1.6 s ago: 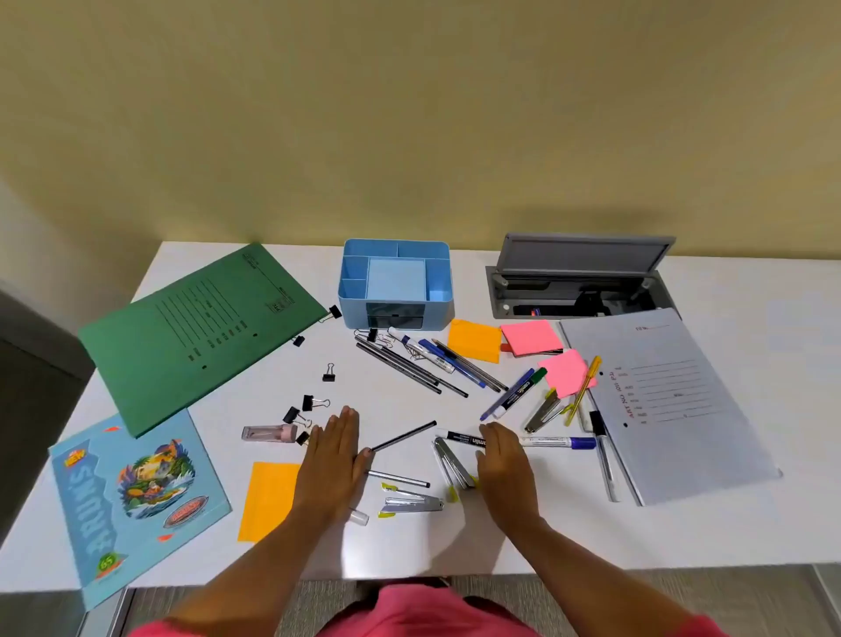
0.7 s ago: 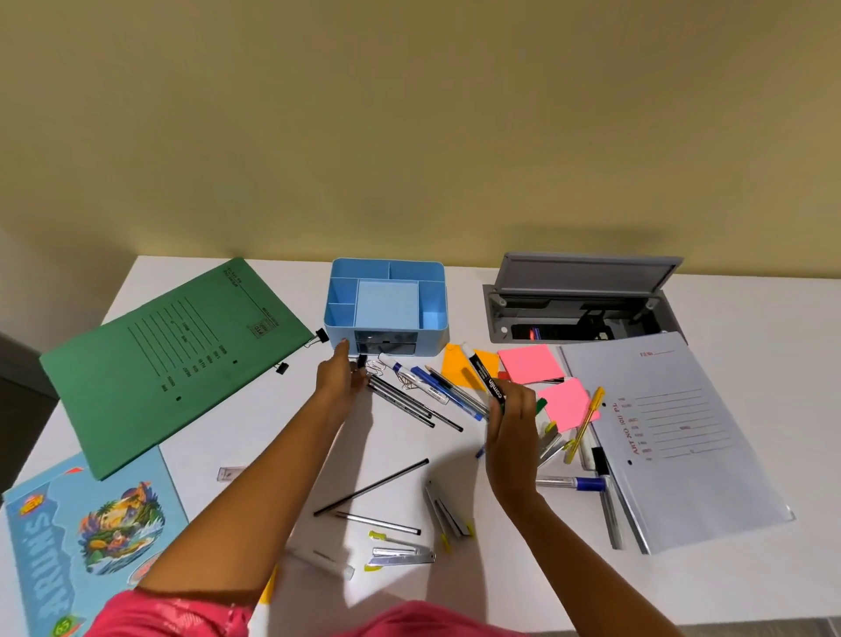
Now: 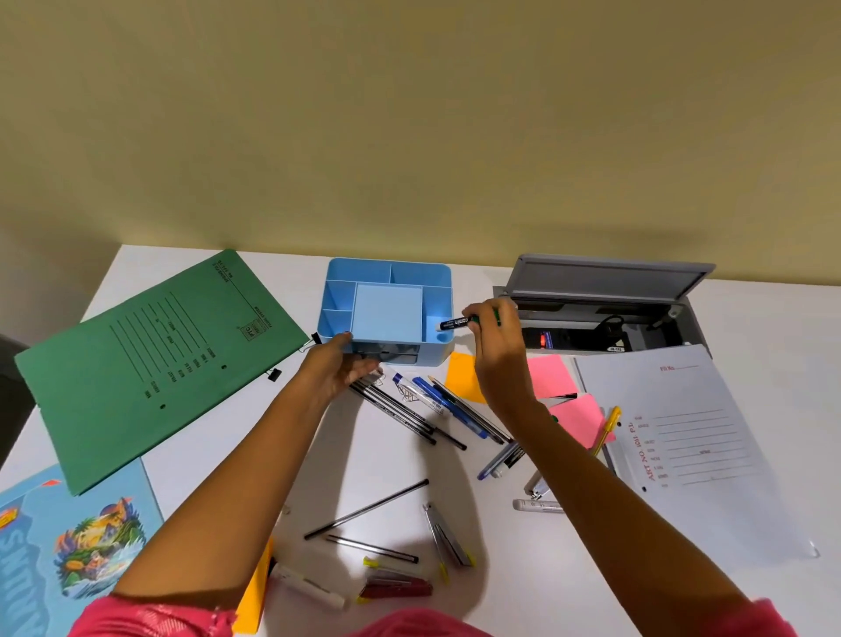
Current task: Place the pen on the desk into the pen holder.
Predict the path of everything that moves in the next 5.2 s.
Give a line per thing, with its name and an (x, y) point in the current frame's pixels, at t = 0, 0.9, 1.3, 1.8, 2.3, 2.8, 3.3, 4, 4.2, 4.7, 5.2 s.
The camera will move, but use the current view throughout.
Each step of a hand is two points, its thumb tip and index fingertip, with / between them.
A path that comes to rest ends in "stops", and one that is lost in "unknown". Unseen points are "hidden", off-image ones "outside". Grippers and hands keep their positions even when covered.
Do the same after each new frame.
blue pen holder: (386, 311) (379, 322) (380, 324) stops
green-capped marker: (463, 322) (432, 311) stops
blue-capped marker: (414, 391) (414, 391) (414, 391) (431, 352) (444, 316) stops
green-capped marker: (538, 434) (538, 434) (538, 434) (538, 434) (538, 434) (538, 434) (528, 443) (512, 347) (464, 318) (434, 326) (437, 340)
left hand: (355, 338)/(360, 342) (338, 355)/(337, 366) (318, 352)/(319, 344) (318, 355)/(323, 364) (316, 355)/(312, 365) (313, 354)/(325, 369) stops
right hand: (478, 318)/(471, 312) (451, 357)/(453, 338) (423, 424)/(429, 404) (441, 385)/(448, 380) (434, 325)/(445, 328) (472, 319)/(476, 308) (527, 426)/(550, 434) (504, 341)/(512, 344) (467, 310)/(469, 318) (433, 314)/(443, 315) (517, 387)/(520, 386)

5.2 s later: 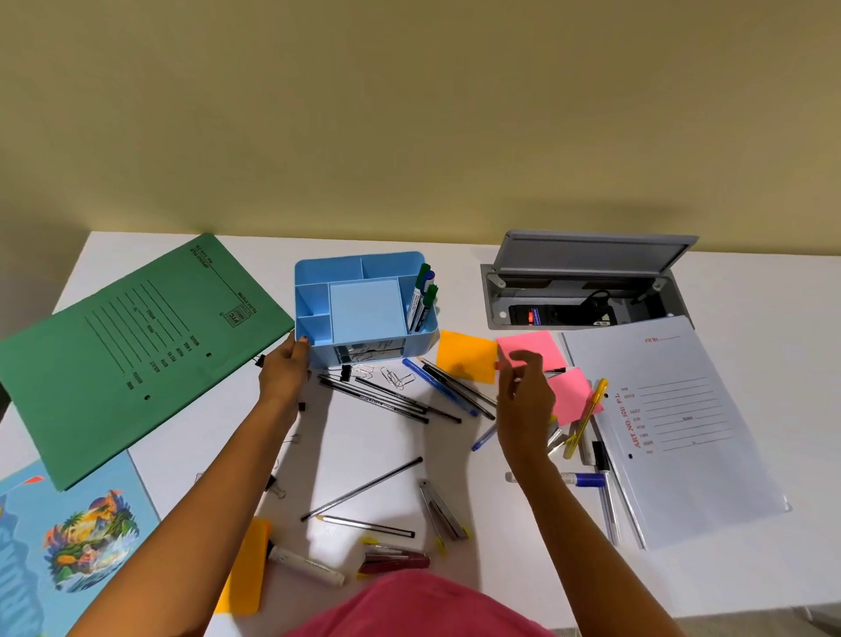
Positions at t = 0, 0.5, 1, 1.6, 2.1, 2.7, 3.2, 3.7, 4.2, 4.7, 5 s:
blue pen holder: (365, 310) (365, 309) (365, 309) (364, 312) (364, 312) (363, 311) (363, 310) (369, 330) stops
blue-capped white marker: (565, 479) (558, 482) (564, 477) (434, 340) (397, 343) (406, 364) stops
black-capped white marker: (606, 491) (606, 491) (606, 491) (606, 491) (606, 491) (606, 491) (609, 480) (492, 346) (424, 337) (415, 332) (415, 332)
blue-capped white marker: hidden hidden hidden hidden (579, 461) (579, 461) (579, 461) (579, 461) (579, 461) (579, 461) (581, 438)
left hand: (302, 337)/(312, 346) (303, 336)/(313, 344) (302, 335)/(313, 344) (304, 336)/(309, 350) (305, 337)/(310, 357) (302, 335)/(312, 346) (302, 335)/(312, 341) (298, 351)/(313, 363) (299, 357)/(312, 372) stops
right hand: (507, 362)/(509, 362) (563, 465)/(607, 482) (556, 442)/(597, 453) (461, 281)/(476, 264) (431, 298)/(437, 285) (554, 431)/(569, 410) (597, 494)/(608, 476) (479, 346)/(492, 329) (425, 331)/(436, 312) (496, 366)/(497, 356) (577, 455)/(588, 427)

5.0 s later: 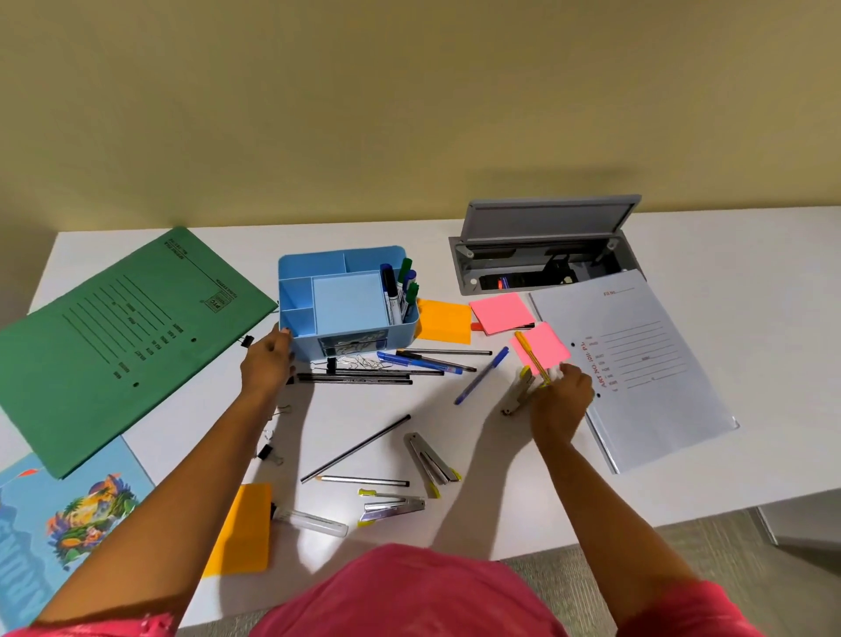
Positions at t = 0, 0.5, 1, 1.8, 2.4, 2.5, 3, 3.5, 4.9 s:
blue-capped white marker: (552, 377) (541, 381) (498, 301) (396, 298) stops
right hand: (551, 397)/(559, 371) (538, 388)/(548, 394) (479, 328)/(486, 330) (469, 292)/(466, 286) (511, 384)/(529, 346) (509, 385)/(529, 349) (514, 378)/(524, 372) (485, 351)/(489, 348) (386, 287)/(388, 266)

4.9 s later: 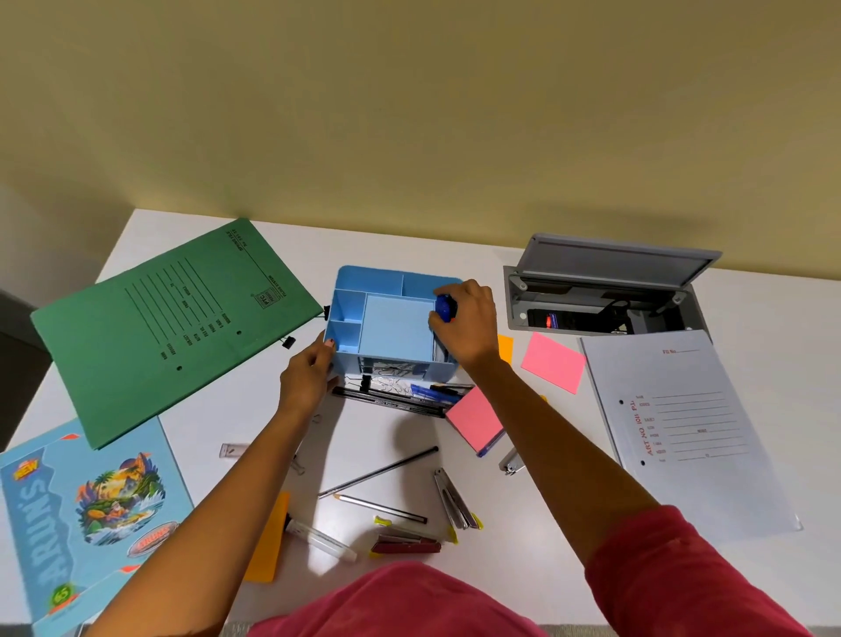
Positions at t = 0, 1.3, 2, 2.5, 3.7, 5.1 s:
blue pen holder: (396, 324) (402, 341) (404, 347) (404, 347) (404, 347) (408, 335)
black-capped white marker: (319, 539) (319, 539) (319, 539) (306, 497) (441, 352) hidden
orange sticky note pad: (268, 541) (268, 541) (259, 560) (246, 550) (281, 568) (281, 568)
left hand: (329, 340)/(341, 359) (302, 354)/(308, 357) (240, 498)/(253, 482) (255, 544)/(260, 520) (432, 364)/(433, 320) (327, 343)/(332, 358)
right hand: (435, 312)/(440, 291) (434, 350)/(441, 340) (329, 510)/(335, 492) (327, 513)/(337, 494) (451, 334)/(465, 310) (430, 359)/(433, 358)

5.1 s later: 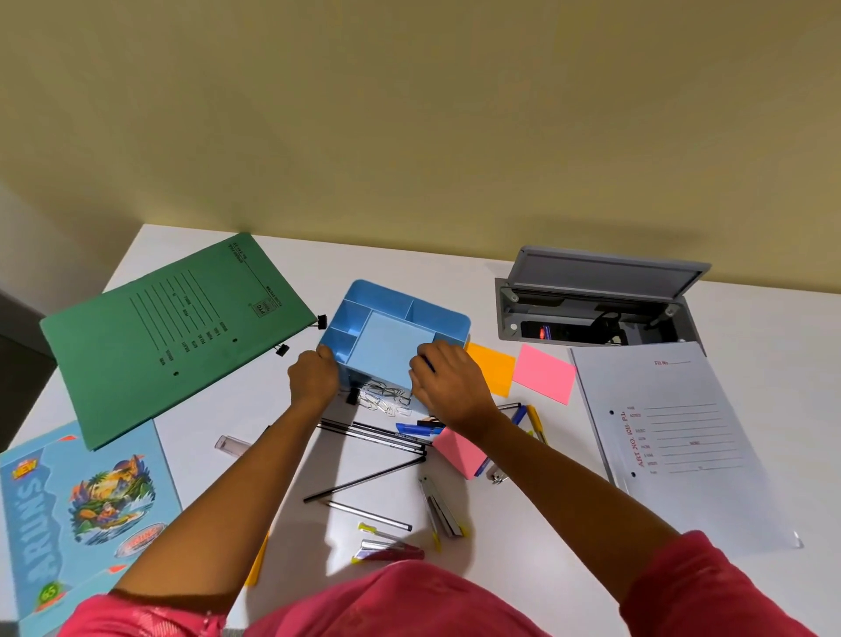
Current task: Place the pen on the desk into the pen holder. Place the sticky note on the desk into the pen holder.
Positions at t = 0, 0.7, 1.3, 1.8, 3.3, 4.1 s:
orange sticky note pad: (493, 368) (493, 368) (487, 367) (482, 366) (424, 299) (423, 316)
pink sticky note pad: (544, 373) (544, 373) (544, 373) (544, 373) (544, 373) (523, 368)
left hand: (317, 349)/(322, 365) (320, 360)/(323, 372) (320, 346)/(329, 376) (319, 350)/(328, 379) (318, 350)/(334, 379) (318, 350)/(336, 378)
right hand: (416, 365)/(419, 364) (419, 361)/(422, 357) (453, 338)/(448, 332) (494, 369)/(514, 368) (443, 287)/(439, 285) (521, 370)/(533, 340)

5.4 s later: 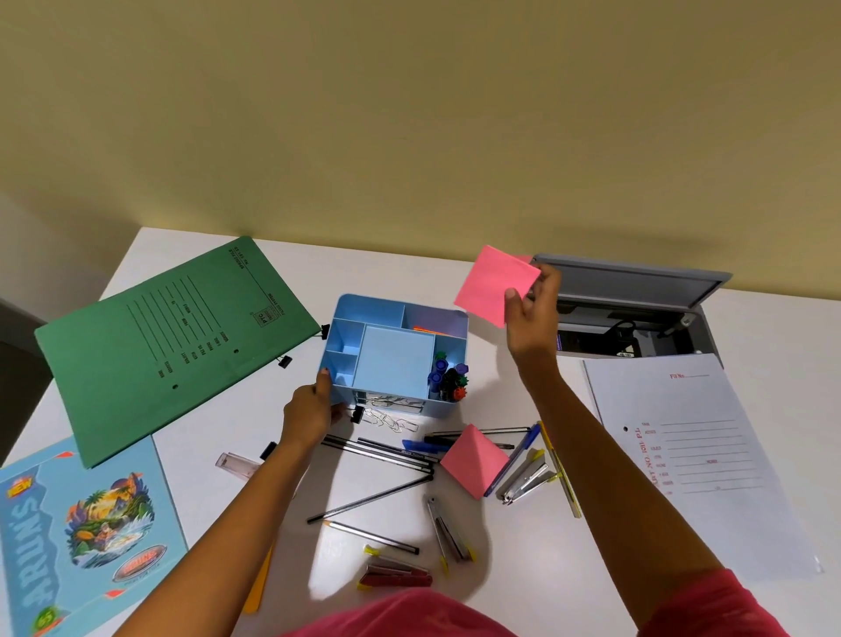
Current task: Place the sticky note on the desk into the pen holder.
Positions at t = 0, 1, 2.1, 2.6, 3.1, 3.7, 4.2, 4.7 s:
pink sticky note pad: (497, 285) (432, 327) stops
pink sticky note pad: (474, 461) (474, 461) (474, 461) (468, 453) (477, 326) (428, 322) (422, 331) (422, 331)
orange sticky note pad: (256, 583) (256, 583) (256, 583) (256, 583) (256, 583) (256, 583) (256, 583) (237, 561)
left hand: (321, 368)/(341, 394) (323, 368)/(339, 395) (322, 369)/(342, 397) (323, 367)/(339, 395) (323, 368)/(339, 397) (324, 368)/(342, 399) (276, 442)/(288, 437) (276, 578)/(232, 542)
right hand: (510, 290)/(523, 269) (491, 355)/(488, 353) (486, 338)/(483, 335) (467, 455)/(490, 430) (499, 330)/(501, 318) (446, 318)/(445, 314) (370, 396)/(363, 393) (300, 526)/(292, 515)

